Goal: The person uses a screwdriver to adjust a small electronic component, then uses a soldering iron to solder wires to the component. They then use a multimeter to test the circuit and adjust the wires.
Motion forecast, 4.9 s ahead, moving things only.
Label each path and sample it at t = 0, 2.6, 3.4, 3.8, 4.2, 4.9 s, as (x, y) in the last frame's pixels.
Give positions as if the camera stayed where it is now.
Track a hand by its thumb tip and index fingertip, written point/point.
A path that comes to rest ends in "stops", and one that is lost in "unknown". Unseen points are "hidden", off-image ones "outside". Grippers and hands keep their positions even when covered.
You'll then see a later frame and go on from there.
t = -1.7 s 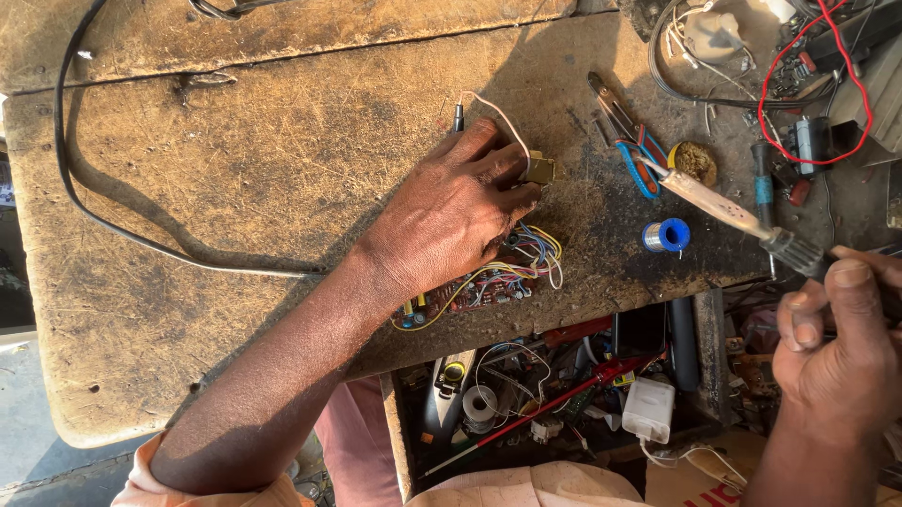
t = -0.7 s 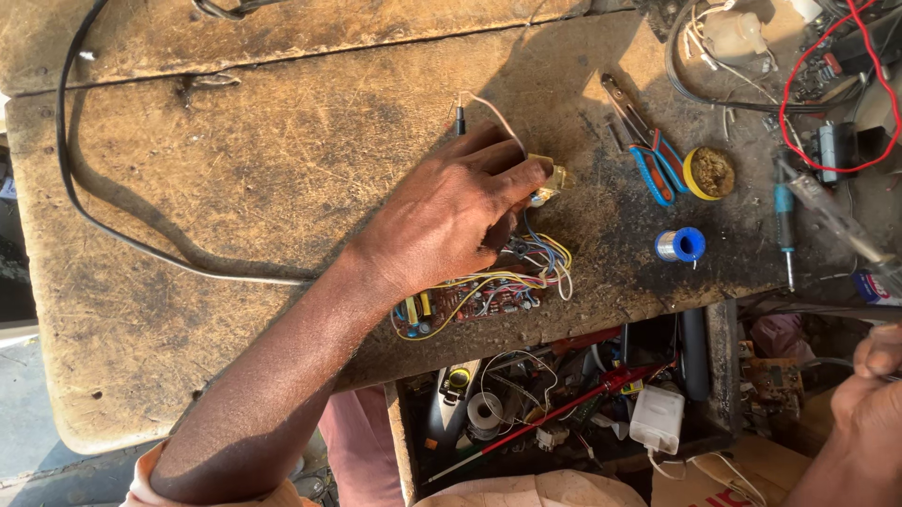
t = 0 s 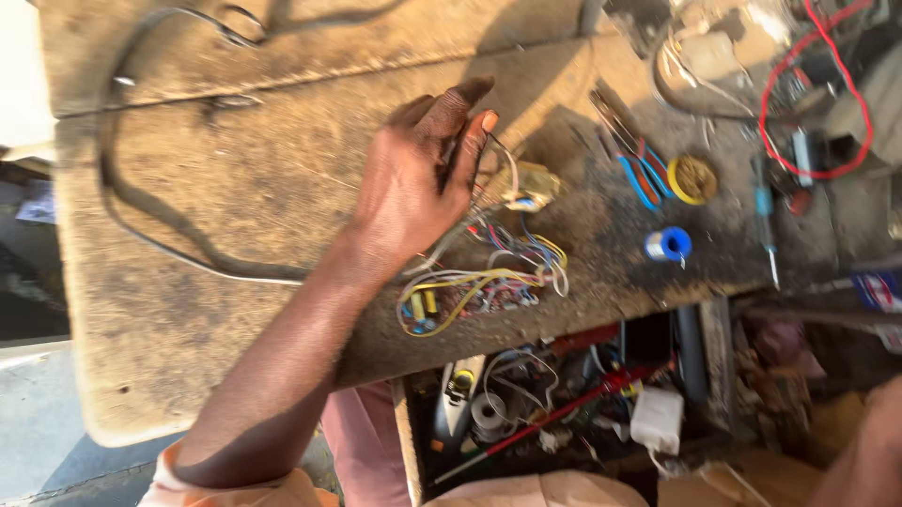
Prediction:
blue multimeter in yellow case: hidden outside (674, 201) (666, 206) stops
left hand: (490, 124)/(485, 86) (416, 176)/(398, 151) (439, 147)/(414, 128) (433, 159)/(409, 152) (437, 164)/(409, 164) (417, 172)/(390, 174)
right hand: outside outside (642, 341)/(720, 233) (711, 254)/(725, 256) (697, 260)/(714, 256) (693, 267)/(723, 298)

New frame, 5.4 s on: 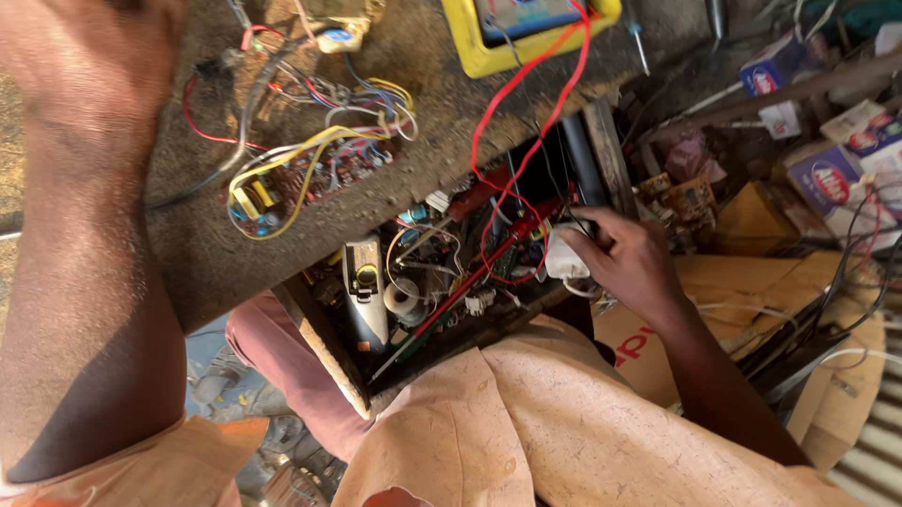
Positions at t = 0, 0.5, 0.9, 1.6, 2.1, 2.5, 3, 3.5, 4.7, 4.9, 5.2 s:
test probe with black lead: (581, 223) (750, 289) (760, 359) (739, 373) (503, 352) (495, 362) (521, 356) (605, 314) (643, 370) (619, 288) (615, 279)
test probe with red lead: hidden hidden hidden hidden hidden hidden outside (622, 380) (712, 259) (697, 264) (649, 252)
right hand: (573, 234)/(577, 218) (754, 308)/(744, 288) (746, 391)/(739, 367) (797, 409)/(804, 387) (695, 230)/(719, 204) (707, 136)/(731, 99) outside (629, 404)/(628, 401) (700, 287)/(684, 247) (707, 271)/(695, 226) (653, 263)/(634, 229)

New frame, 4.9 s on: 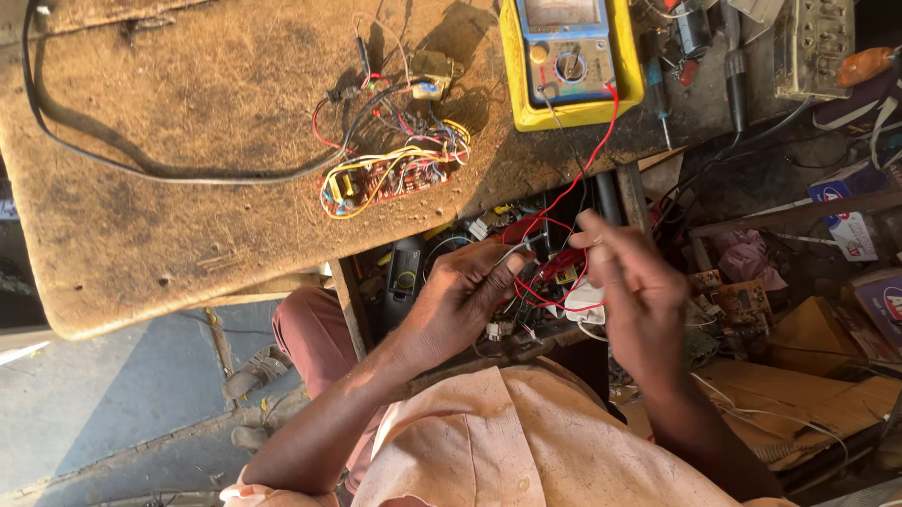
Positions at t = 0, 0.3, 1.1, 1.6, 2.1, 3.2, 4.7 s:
test probe with black lead: (517, 252) (520, 249) (542, 223) (604, 229) (627, 229) (611, 243) (388, 31)
test probe with red lead: (589, 249) (553, 235) (582, 221) (628, 224) (654, 223) (634, 241) (425, 54)
black power cord with plug: (45, 132) (45, 132) (45, 132) (47, 97) (58, 89) (4, 94) outside
left hand: (523, 268)/(530, 263) (531, 258)/(535, 257) (542, 241)/(536, 230) outside outside outside (375, 34)/(390, 22)
right hand: (596, 255)/(590, 218) (554, 243)/(545, 216) (565, 218)/(556, 221) (601, 218)/(589, 225) (626, 214)/(613, 227) (609, 227)/(611, 231) (392, 42)/(395, 29)

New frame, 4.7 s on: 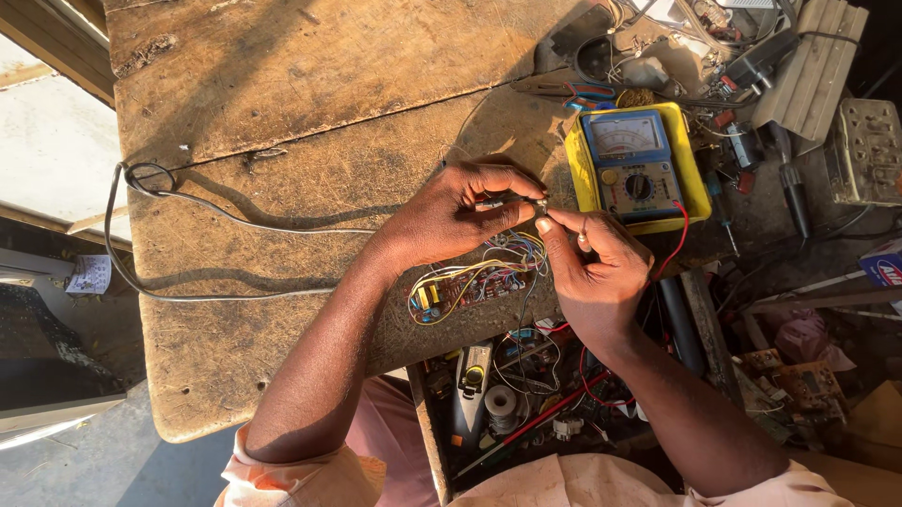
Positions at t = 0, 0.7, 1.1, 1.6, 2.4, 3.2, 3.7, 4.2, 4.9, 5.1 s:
test probe with black lead: (544, 211) (578, 212) (546, 210) (542, 207) (543, 211) (545, 226) (562, 219) hidden hidden hidden
test probe with red lead: (584, 234) (589, 206) (582, 244) (576, 238) (573, 237) (585, 245) (590, 224) (604, 365) hidden hidden
black power cord with plug: (111, 225) (117, 208) (121, 206) (131, 192) (133, 189) (126, 190) (98, 229) (111, 231) (123, 233) (123, 233)
left hand: (531, 214)/(542, 200) (526, 211)/(538, 201) (528, 213)/(537, 203) (536, 217)/(541, 207) (538, 220)/(545, 209) (530, 200)/(534, 193) (520, 158)/(520, 137) unknown
right hand: (546, 221)/(552, 211) (576, 221)/(580, 189) (559, 217)/(556, 197) (547, 211)/(548, 204) (549, 213)/(552, 211) (558, 215)/(563, 224) (573, 214)/(576, 203) (589, 358)/(580, 337) (520, 212)/(477, 166) (521, 207)/(478, 167)

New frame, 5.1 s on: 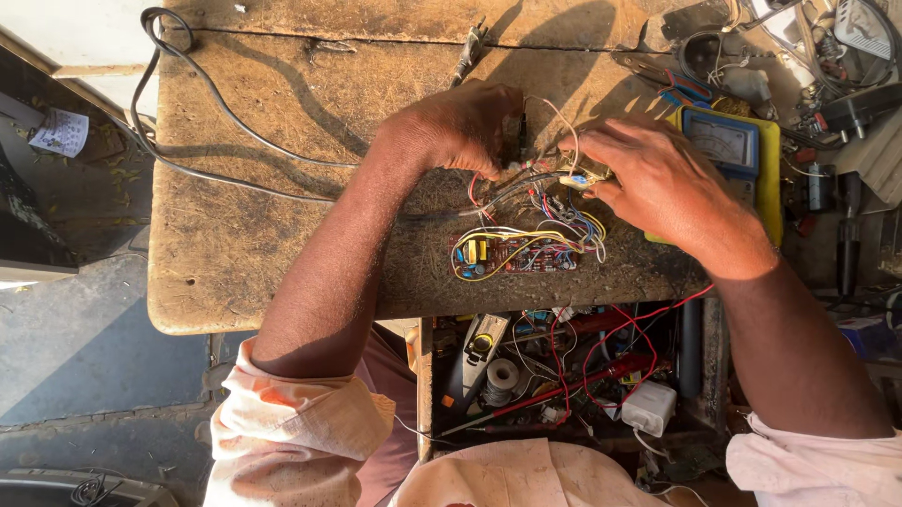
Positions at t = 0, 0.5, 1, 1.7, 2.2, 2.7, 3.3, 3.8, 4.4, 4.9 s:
small transformer: (584, 170) (619, 128) stops
circuit board with colored wires: (517, 255) (517, 255) (523, 219) (616, 187) (701, 128) (727, 96) (711, 98) (690, 109) (682, 102) (670, 106)
left hand: (498, 181)/(516, 117) (484, 144)/(500, 84) (486, 133)/(492, 82) (488, 117)/(488, 64) (464, 115)/(475, 57) (491, 93)/(445, 62) (503, 135)/(522, 111) (521, 170)/(549, 154) (572, 192)/(557, 190) (570, 257)/(595, 246)
right hand: (591, 195)/(565, 140) (626, 149)/(622, 97) (567, 220)/(562, 177) (616, 212)/(631, 175) (708, 155)/(722, 115) (734, 115)/(753, 79) (725, 111)/(728, 85) (714, 121)/(708, 84) (702, 113)/(701, 83) (677, 118)/(690, 83)

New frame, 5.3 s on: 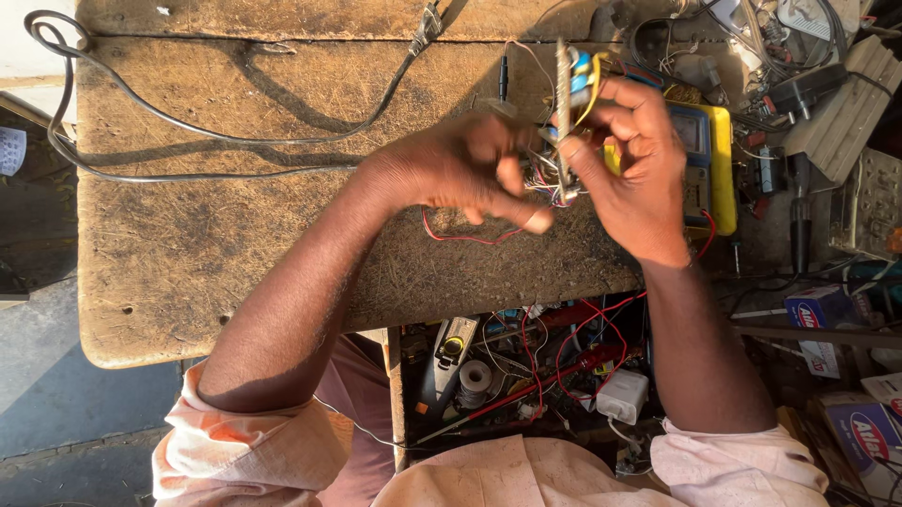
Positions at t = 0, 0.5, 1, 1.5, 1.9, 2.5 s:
circuit board with colored wires: (568, 120) (510, 144) (484, 136) (488, 121) (491, 97) (483, 130)
left hand: (539, 223)/(515, 180) (499, 167)/(505, 124) (460, 149)/(463, 91) (459, 112)/(453, 79) (467, 85)/(454, 67) (450, 133)/(435, 96)
right hand: (565, 142)/(596, 93) (568, 203)/(595, 158) (534, 206)/(555, 172) (543, 193)/(558, 164) (560, 169)/(565, 157) (565, 211)/(569, 183)

